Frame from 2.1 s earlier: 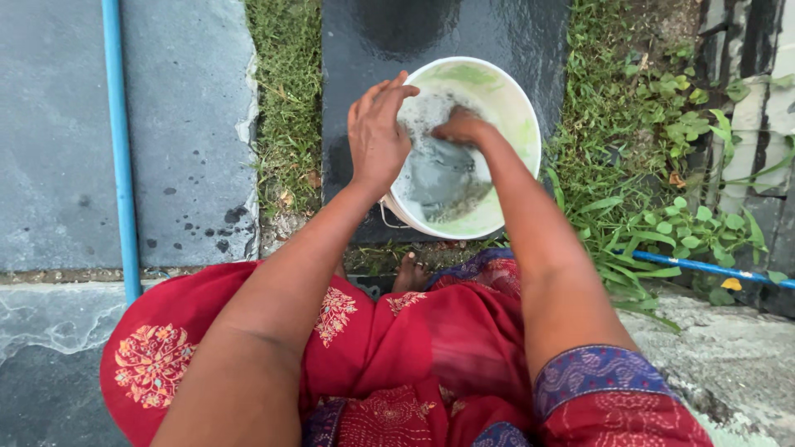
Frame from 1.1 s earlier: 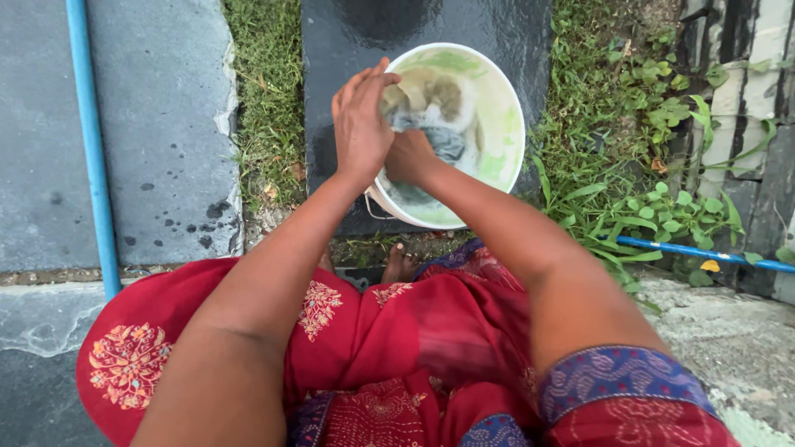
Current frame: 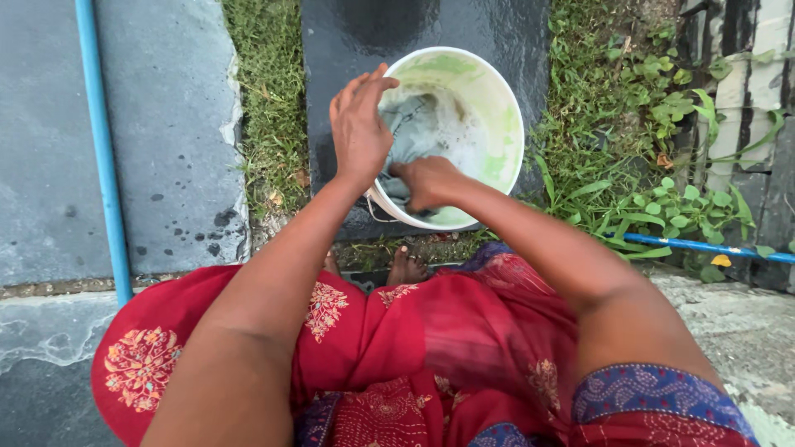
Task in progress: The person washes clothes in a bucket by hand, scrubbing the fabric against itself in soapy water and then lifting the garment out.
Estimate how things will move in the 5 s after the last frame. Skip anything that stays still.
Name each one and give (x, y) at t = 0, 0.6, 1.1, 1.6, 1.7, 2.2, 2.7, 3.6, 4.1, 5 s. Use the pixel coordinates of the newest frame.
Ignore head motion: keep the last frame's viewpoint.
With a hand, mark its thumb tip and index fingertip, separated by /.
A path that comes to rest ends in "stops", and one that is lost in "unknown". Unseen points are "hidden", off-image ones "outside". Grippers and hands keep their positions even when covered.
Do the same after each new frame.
grey-blue wet garment: (412, 139) (426, 133) (412, 128) (427, 142) (430, 145) (433, 127) (424, 152) (434, 145) (420, 156) (417, 176)
right hand: (412, 206)/(393, 172) (394, 181)/(385, 158) (421, 153)/(428, 117) (402, 192)/(389, 169) (395, 186)/(391, 176) (408, 183)/(405, 151) (436, 159)/(426, 136) (356, 169)/(352, 152) (425, 152)/(458, 106) (397, 170)/(390, 134)

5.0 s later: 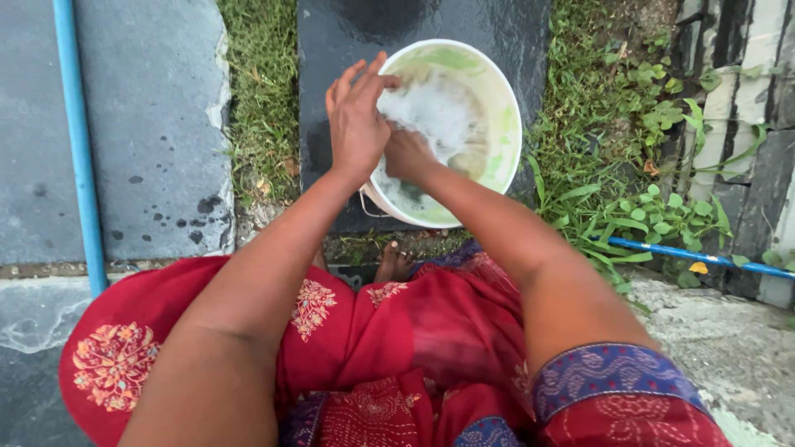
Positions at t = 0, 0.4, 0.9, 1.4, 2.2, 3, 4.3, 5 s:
grey-blue wet garment: (412, 174) (416, 141) (424, 164) (412, 146) (429, 144) (429, 145) (423, 132) (421, 144)
left hand: (373, 114)/(392, 88) (374, 112)/(394, 93) (370, 112)/(393, 95) (366, 107)/(390, 93) (374, 110)/(398, 95) (368, 111)/(388, 82) (384, 99)/(379, 66) (373, 103)/(383, 67)
right hand: (393, 167)/(387, 130) (401, 151)/(392, 138) (423, 206)/(399, 176) (377, 184)/(373, 176) (475, 151)/(483, 108) (394, 151)/(390, 135) (424, 168)/(419, 158) (417, 169)/(454, 88)

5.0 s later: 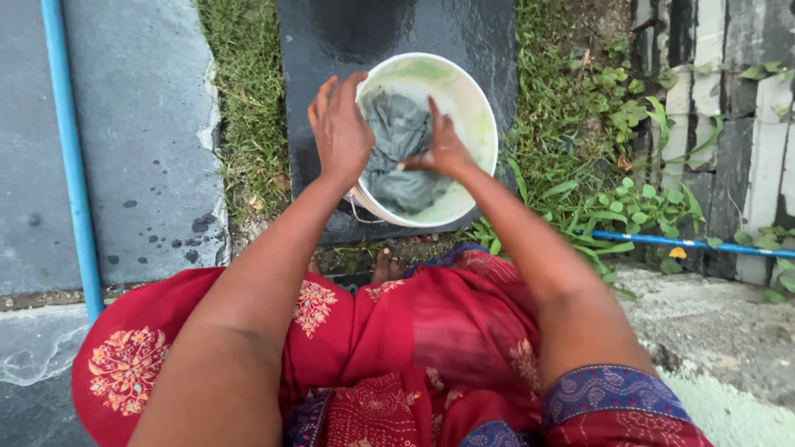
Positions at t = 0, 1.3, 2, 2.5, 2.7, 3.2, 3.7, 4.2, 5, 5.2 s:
grey-blue wet garment: (401, 149) (411, 147) (403, 154) (402, 166) (393, 151) (406, 140) (409, 146) (401, 167) (413, 159) (391, 135)
right hand: (399, 173)/(429, 96) (410, 199)/(378, 166) (395, 167)/(393, 146) (396, 131)/(412, 125) (393, 158)/(406, 148) (366, 183)/(378, 177) (351, 159)/(356, 152) (386, 140)/(404, 107) (387, 185)/(385, 170) (369, 180)/(364, 162)

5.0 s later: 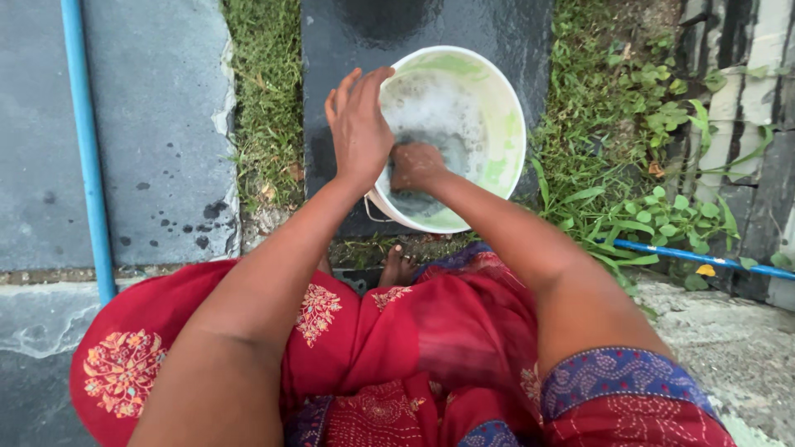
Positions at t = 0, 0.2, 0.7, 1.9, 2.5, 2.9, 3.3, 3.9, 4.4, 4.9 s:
grey-blue wet garment: (430, 156) (408, 128) (421, 162) (414, 162) (418, 141) (423, 121) (407, 118) (416, 141) (425, 129) (421, 143)
right hand: (401, 182)/(400, 166) (383, 175)/(379, 155) (439, 213)/(434, 176) (419, 164)/(414, 150) (426, 194)/(398, 158) (409, 172)/(408, 162) (404, 135)/(428, 81) (415, 199)/(408, 167) (383, 162)/(371, 145) (431, 185)/(412, 158)

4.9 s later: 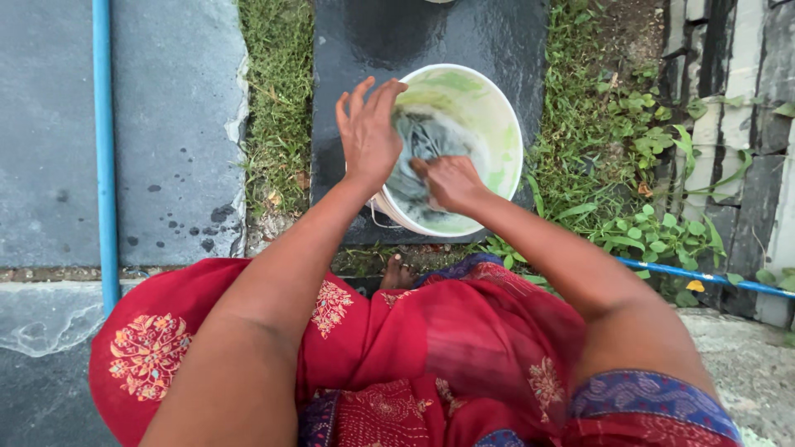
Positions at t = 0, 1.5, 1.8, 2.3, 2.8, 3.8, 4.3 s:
grey-blue wet garment: (425, 149) (423, 166) (422, 153) (425, 160) (417, 142) (420, 166) (426, 153)
right hand: (433, 189)/(416, 163) (439, 202)/(448, 140) (429, 178)/(431, 169) (431, 189)/(423, 163) (418, 182)/(405, 167) (436, 194)/(433, 150) (423, 167)/(428, 161)

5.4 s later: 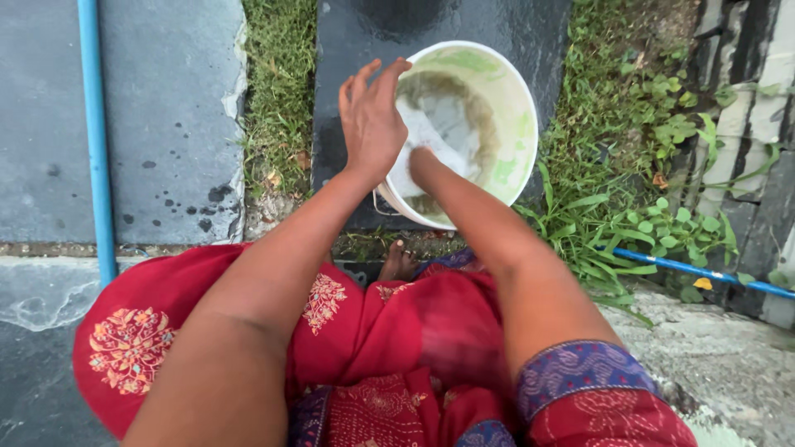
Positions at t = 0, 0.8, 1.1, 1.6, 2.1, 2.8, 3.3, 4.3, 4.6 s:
grey-blue wet garment: (440, 137) (429, 140) (434, 143) (442, 151) (421, 137) (424, 153) (422, 143) (424, 140) (422, 136)
left hand: (385, 105)/(403, 65) (386, 100)/(403, 61) (389, 101)/(409, 61) (387, 104)/(406, 60) (387, 103)/(407, 61) (391, 100)/(408, 61) (389, 99)/(407, 59) (402, 107)/(411, 63) (392, 104)/(410, 64)
right hand: (384, 158)/(376, 146) (423, 135)/(425, 119) (427, 138)/(430, 126) (416, 162)/(416, 146) (414, 171)/(419, 155) (420, 180)/(454, 110) (422, 133)/(428, 125) (375, 124)/(371, 91) (418, 161)/(404, 139)

